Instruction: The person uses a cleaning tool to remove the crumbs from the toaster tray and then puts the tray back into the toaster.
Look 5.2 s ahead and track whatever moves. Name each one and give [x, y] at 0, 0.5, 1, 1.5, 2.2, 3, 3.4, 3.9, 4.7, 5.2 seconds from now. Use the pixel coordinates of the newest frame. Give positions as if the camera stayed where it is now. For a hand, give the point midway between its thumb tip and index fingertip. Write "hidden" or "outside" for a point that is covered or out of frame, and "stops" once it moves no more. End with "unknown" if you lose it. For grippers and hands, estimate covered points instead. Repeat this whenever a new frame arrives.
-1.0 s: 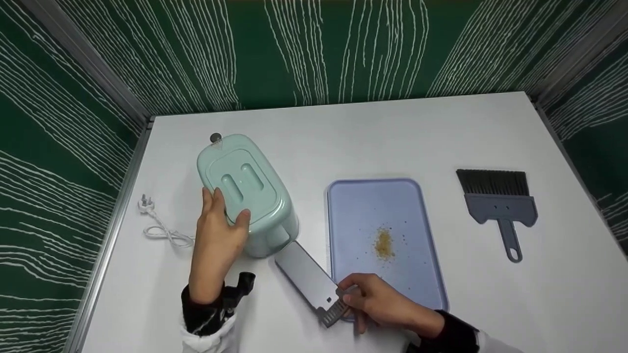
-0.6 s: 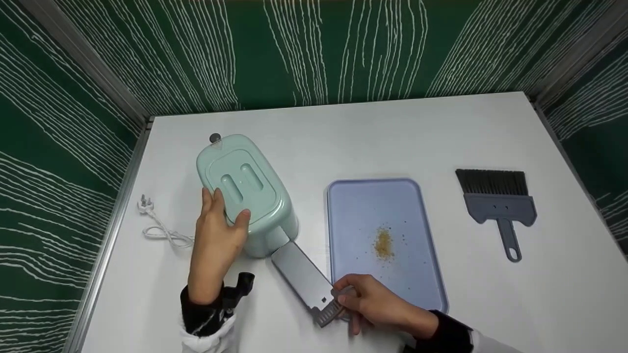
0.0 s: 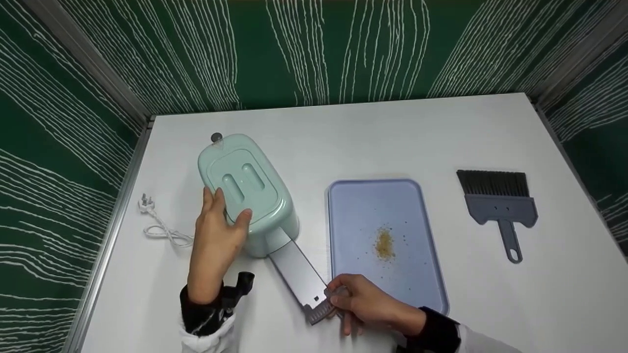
gray metal crumb tray: [301, 280] [298, 277] [295, 274] [294, 272] [292, 268] [288, 266] [287, 263] [285, 260] [281, 256] [280, 254]
right hand: [340, 293] [334, 288] [329, 284] [327, 280] [322, 274] [314, 268] [311, 262] [308, 253] [305, 248] [305, 248]

